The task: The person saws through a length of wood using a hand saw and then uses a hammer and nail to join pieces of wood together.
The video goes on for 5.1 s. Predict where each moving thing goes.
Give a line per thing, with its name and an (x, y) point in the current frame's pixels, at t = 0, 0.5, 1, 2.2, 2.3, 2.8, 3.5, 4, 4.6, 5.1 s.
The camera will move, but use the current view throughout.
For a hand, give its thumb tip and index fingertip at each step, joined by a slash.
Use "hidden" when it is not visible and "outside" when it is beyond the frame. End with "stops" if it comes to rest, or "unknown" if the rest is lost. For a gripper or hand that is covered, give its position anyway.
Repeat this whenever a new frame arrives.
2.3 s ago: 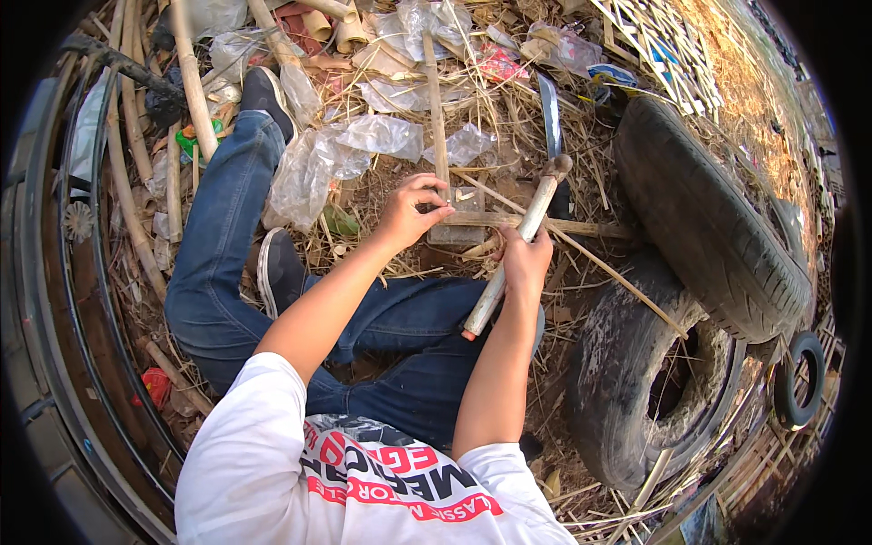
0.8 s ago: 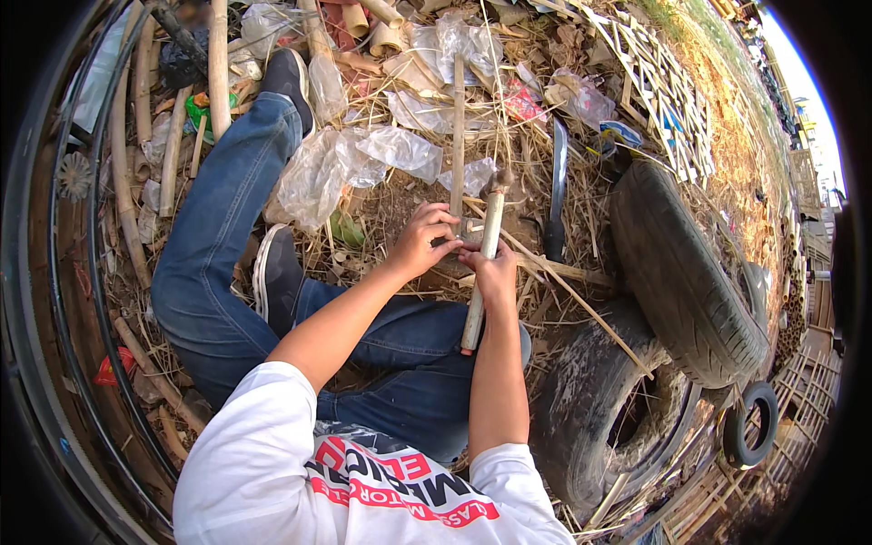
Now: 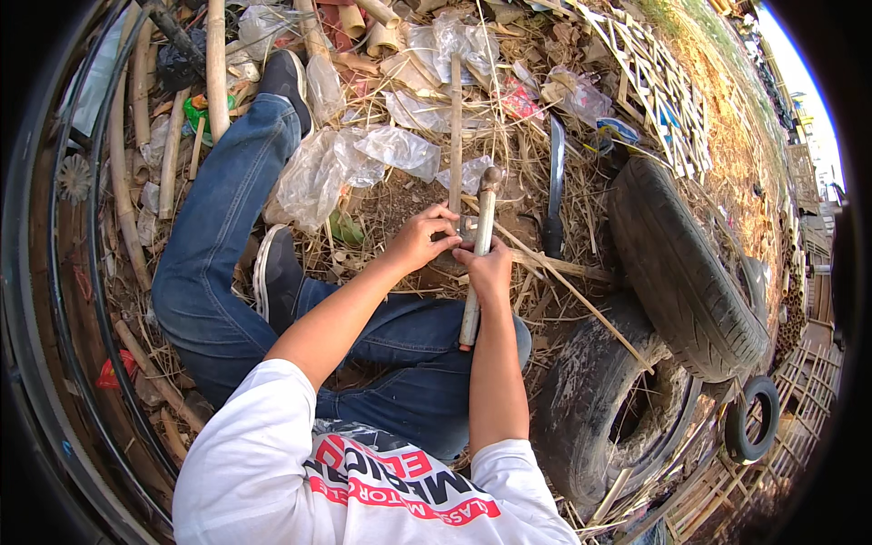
ball-peen hammer with pale handle: (482, 245) (481, 244) (482, 244) (483, 288) (485, 287) (485, 288) (494, 288) stops
right hand: (457, 253)/(467, 245) (458, 249)/(470, 240) (463, 244)/(471, 240) (480, 285)/(471, 308) (481, 285)/(472, 307) (489, 282)/(476, 309) (498, 284)/(481, 311) (491, 283)/(477, 311) (498, 281)/(485, 311) (497, 282)/(484, 310)

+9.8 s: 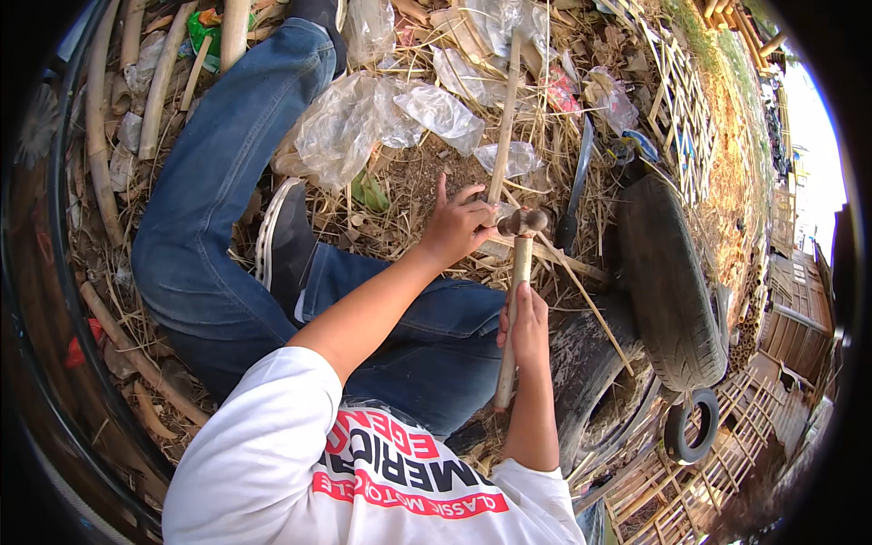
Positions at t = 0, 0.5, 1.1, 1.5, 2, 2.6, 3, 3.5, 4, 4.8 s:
ball-peen hammer with pale handle: (519, 282) (529, 281) (532, 279) (553, 283) (531, 284) (535, 283) (549, 282) (542, 280) (523, 289) (526, 278)
left hand: (494, 231)/(489, 222) (496, 233)/(491, 223) (496, 233)/(486, 225) (498, 234)/(488, 229) (491, 242)/(490, 229) (488, 246)/(489, 232) (489, 249)/(491, 234) stops
right hand: (532, 279)/(509, 303) (543, 282)/(518, 306) (545, 276)/(519, 302) (557, 279)/(526, 301) (543, 282)/(517, 301) (550, 281)/(519, 303) (553, 280)/(523, 304) (557, 280)/(526, 300) (534, 287)/(507, 305) (521, 274)/(512, 294)

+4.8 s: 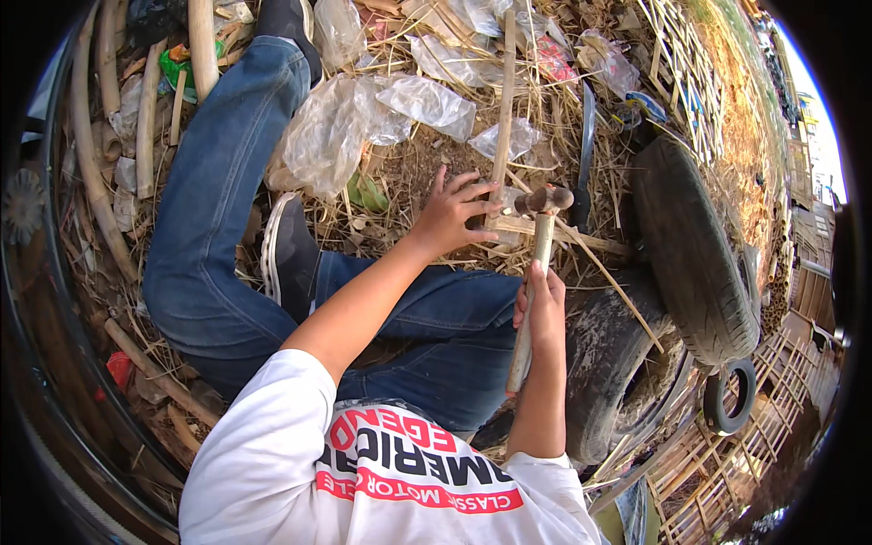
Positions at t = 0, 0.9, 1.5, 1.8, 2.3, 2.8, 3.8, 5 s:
ball-peen hammer with pale handle: (538, 263) (502, 232) (502, 231) (503, 228) (501, 228) (503, 229) (507, 230) (524, 278)
left hand: (493, 239)/(498, 206) (500, 166)/(492, 168) (501, 168)/(491, 166) (505, 176)/(490, 162) (476, 199)/(491, 177) (468, 227)/(493, 203) (473, 227)/(493, 203) (491, 234)/(501, 200)
right hand: (532, 259)/(525, 281) (482, 222)/(492, 222) (479, 222)/(490, 223) (479, 222)/(490, 224) (478, 222)/(490, 221) (479, 219)/(490, 217) (483, 221)/(495, 216) (532, 278)/(506, 302)

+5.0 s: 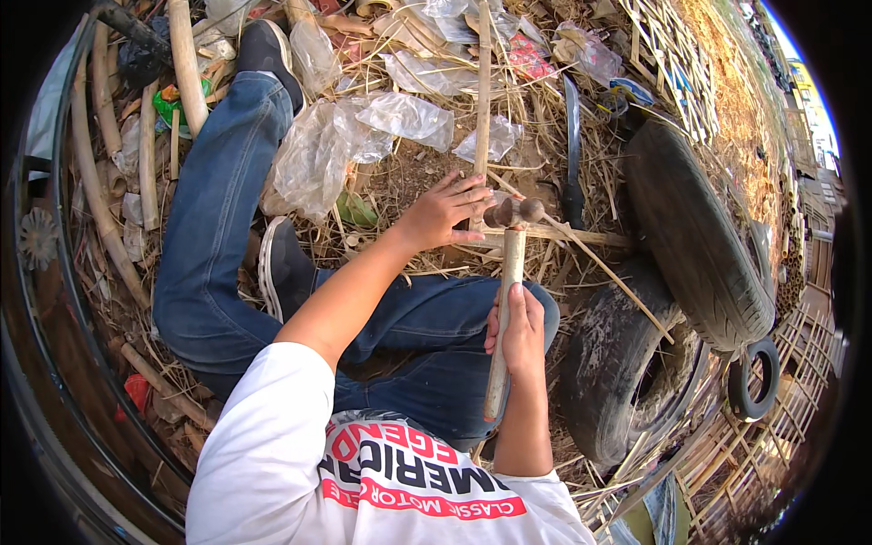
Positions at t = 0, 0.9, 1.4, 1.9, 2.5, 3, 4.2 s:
ball-peen hammer with pale handle: (511, 279) (536, 274) (507, 279) (509, 279) (523, 281) (523, 270) (548, 267)
right hand: (518, 278)/(496, 305) (539, 275)/(514, 297) (512, 275)/(497, 304) (517, 276)/(498, 301) (532, 277)/(509, 303) (528, 263)/(512, 293) (551, 266)/(525, 294)

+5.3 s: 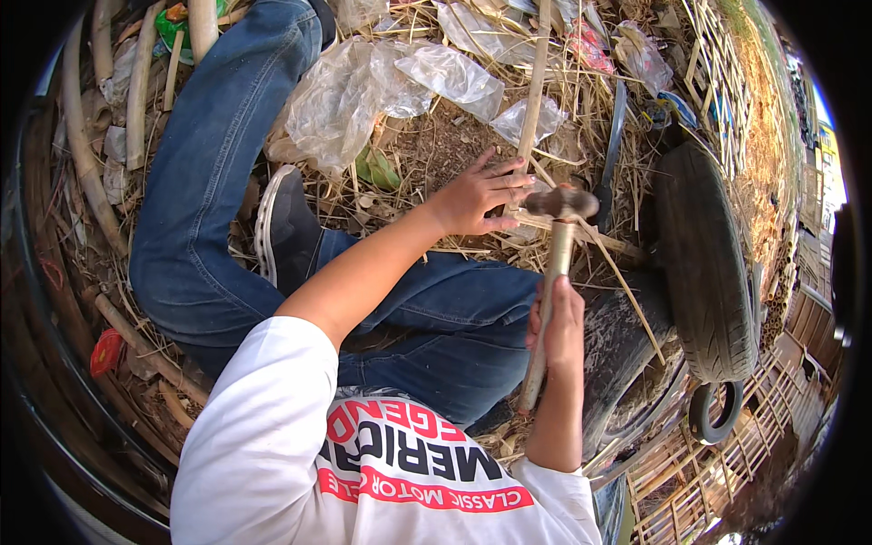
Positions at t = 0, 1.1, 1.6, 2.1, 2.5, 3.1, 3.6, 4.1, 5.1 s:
ball-peen hammer with pale handle: (556, 272) (540, 267) (541, 274) (558, 275) (575, 277) (574, 281) (562, 284) (584, 281) (573, 282)
right hand: (569, 273)/(537, 296) (557, 267)/(528, 292) (558, 276)/(529, 299) (572, 279)/(537, 299) (586, 281)/(548, 300) (582, 287)/(542, 304) (569, 286)/(533, 305) (595, 288)/(552, 303) (581, 289)/(541, 308)

